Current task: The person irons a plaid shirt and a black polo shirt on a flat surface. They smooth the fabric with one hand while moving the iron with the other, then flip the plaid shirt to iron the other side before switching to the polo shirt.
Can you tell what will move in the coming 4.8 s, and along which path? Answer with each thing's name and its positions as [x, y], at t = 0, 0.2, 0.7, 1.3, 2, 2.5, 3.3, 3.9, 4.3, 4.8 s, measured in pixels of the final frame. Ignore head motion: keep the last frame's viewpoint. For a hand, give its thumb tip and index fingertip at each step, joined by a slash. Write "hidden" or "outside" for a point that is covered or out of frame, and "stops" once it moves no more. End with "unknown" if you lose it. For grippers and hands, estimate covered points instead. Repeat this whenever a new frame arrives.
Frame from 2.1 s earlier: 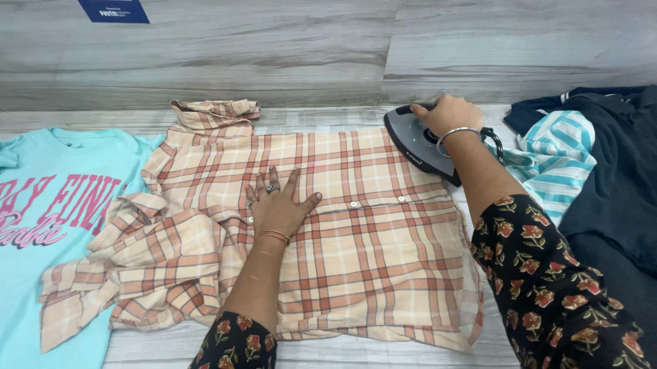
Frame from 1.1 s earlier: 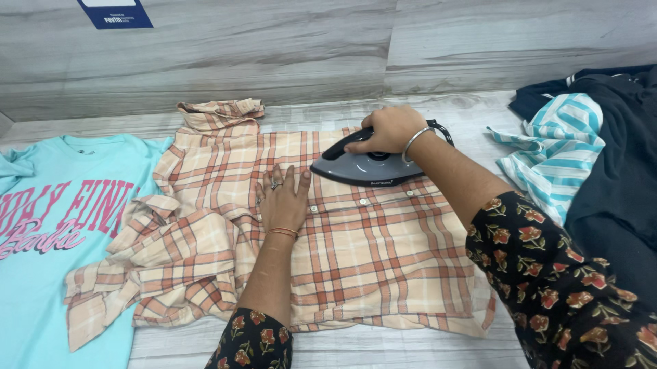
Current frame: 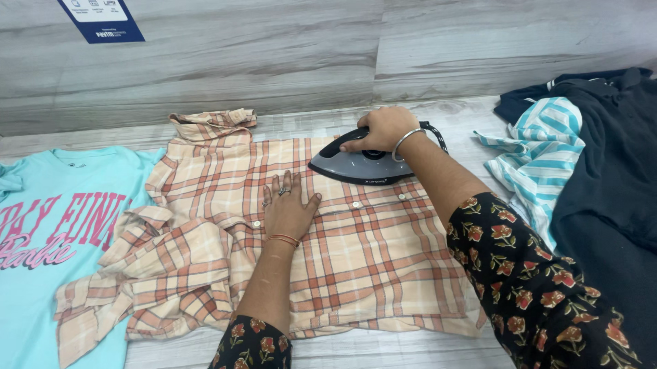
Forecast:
black and grey iron: [366, 162] [366, 153] [367, 165] [366, 169] [398, 171] [398, 136] [490, 129] [481, 137] stops
left hand: [318, 195]/[296, 174] [319, 194]/[296, 174] [318, 193]/[294, 173] [323, 198]/[286, 172] [321, 196]/[290, 175] [322, 197]/[292, 174] [323, 197]/[293, 175] [320, 196]/[292, 176] [263, 197]/[236, 178] [182, 248]/[166, 240]
right hand: [343, 152]/[367, 141] [342, 132]/[374, 134] [348, 158]/[367, 143] [348, 167]/[367, 147] [372, 164]/[396, 150] [376, 116]/[406, 120] [463, 121]/[495, 121] [402, 152]/[412, 132] [370, 189]/[388, 160] [411, 195]/[426, 166]

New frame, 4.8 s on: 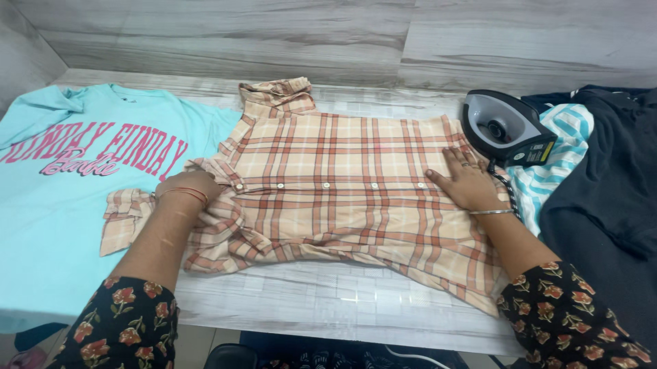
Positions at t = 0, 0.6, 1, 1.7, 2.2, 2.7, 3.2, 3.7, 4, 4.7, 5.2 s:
black and grey iron: [503, 129] [503, 129] [503, 125] [361, 127] [331, 146] [312, 147] [307, 154] [298, 144] [299, 136] stops
left hand: [215, 185]/[201, 177] [275, 155]/[256, 139] [273, 158]/[250, 139] [273, 156]/[253, 141] [267, 146]/[252, 140] [266, 151]/[250, 139] [250, 156]/[231, 144] [251, 155]/[232, 141] [232, 159]/[216, 149] [237, 158]/[230, 137] [241, 156]/[233, 138]
right hand: [428, 172]/[447, 148] [447, 146]/[454, 151] [468, 143]/[482, 136] [380, 124]/[376, 111] [318, 132]/[341, 126] [294, 132]/[320, 126] [292, 151]/[313, 136] [283, 140]/[299, 122] [281, 131]/[302, 116] [280, 120]/[302, 111] [285, 121]/[305, 115]

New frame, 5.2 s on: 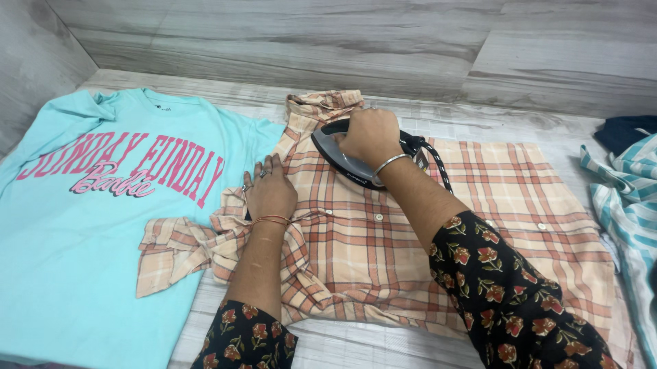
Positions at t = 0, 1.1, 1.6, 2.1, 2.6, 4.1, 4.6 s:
black and grey iron: [354, 156] [322, 172] [312, 139] [378, 169] [514, 170] [626, 156] [626, 156]
peach plaid shirt: [388, 225] [388, 225] [388, 225] [388, 225] [388, 225] [386, 181] [385, 169]
left hand: [282, 178]/[274, 156] [293, 161]/[268, 145] [299, 173]/[278, 151] [293, 178]/[269, 155] [289, 178]/[266, 155] [320, 155]/[272, 133] [318, 136]/[281, 112]
right hand: [336, 140]/[359, 134] [299, 161]/[314, 143] [294, 130]/[310, 116] [354, 160]/[369, 138] [479, 153]/[504, 136] [436, 161]/[461, 130] [437, 152]/[462, 124]

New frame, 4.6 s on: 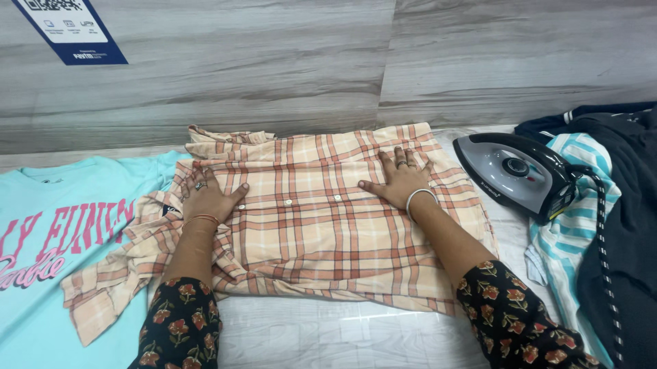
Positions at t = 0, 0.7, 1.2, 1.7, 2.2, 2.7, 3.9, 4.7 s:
black and grey iron: [513, 174] [513, 174] [513, 174] [485, 165] [462, 161] [344, 262] [384, 251] [434, 272]
peach plaid shirt: [308, 213] [302, 217] [303, 258] [297, 232] stops
left hand: [247, 186]/[207, 167] [183, 263]/[185, 235] [206, 346]/[198, 332] [261, 250]/[239, 229] [258, 249]/[237, 227] [261, 247]/[241, 224] [308, 225]/[296, 212] [315, 232]/[298, 210]
right hand: [361, 186]/[382, 155] [353, 288]/[351, 257] [469, 285]/[459, 277] [478, 164]/[485, 142] [480, 156]/[469, 122] [362, 234]/[329, 207] [357, 230]/[390, 214] [408, 252]/[442, 238]

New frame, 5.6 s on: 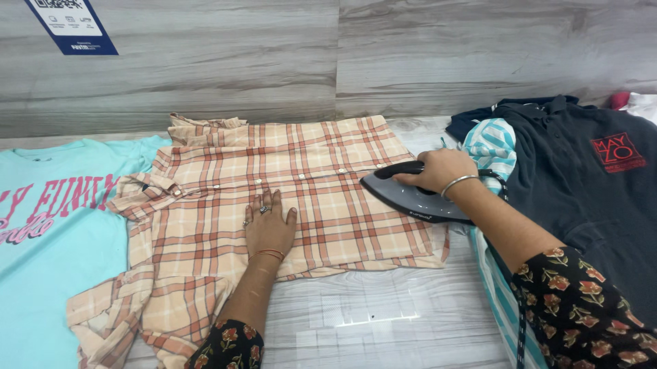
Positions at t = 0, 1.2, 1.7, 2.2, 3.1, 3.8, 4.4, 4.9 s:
black and grey iron: [416, 193] [253, 245] [248, 240] [223, 238] [202, 229] [203, 236] [281, 254] [302, 243]
peach plaid shirt: [282, 191] [282, 191] [282, 191] [252, 214] [271, 211] [281, 210] [269, 210] [269, 202]
left hand: [292, 210]/[274, 192] [192, 226]/[187, 213] [176, 219]/[162, 210] [129, 228]/[128, 217] [146, 241]/[135, 219] [143, 244]/[142, 220] [140, 247]/[142, 219] [181, 218]/[173, 197]
right hand: [396, 182]/[425, 174] [222, 246]/[255, 220] [230, 246]/[254, 217] [194, 228]/[226, 213] [166, 220]/[207, 210] [169, 231]/[207, 213] [263, 256]/[289, 232] [276, 240]/[310, 222]

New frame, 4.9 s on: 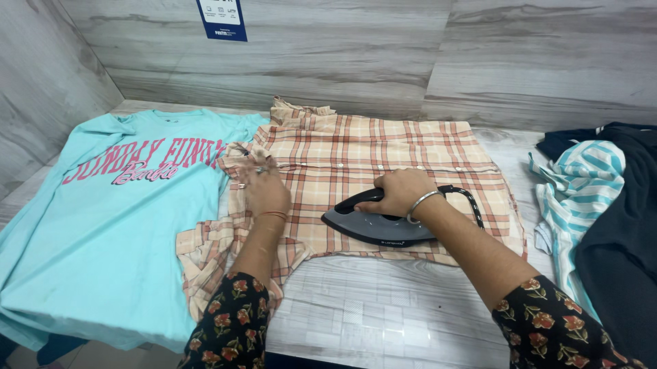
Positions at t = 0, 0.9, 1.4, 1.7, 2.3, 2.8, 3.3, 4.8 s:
black and grey iron: [378, 219] [382, 220] [397, 189] [398, 203] [449, 192] [451, 191] [455, 209] [505, 205]
left hand: [272, 181]/[268, 162] [324, 183]/[320, 176] [332, 189]/[320, 174] [334, 191]/[321, 174] [333, 189]/[322, 172] [404, 192]/[390, 170] [403, 190]/[391, 170] [306, 193]/[282, 174]
right hand: [356, 211]/[387, 203] [358, 210]/[389, 202] [375, 172]/[408, 173] [379, 192]/[409, 188] [428, 169]/[457, 174] [430, 165]/[459, 171] [434, 188]/[467, 187] [486, 173]/[521, 182]

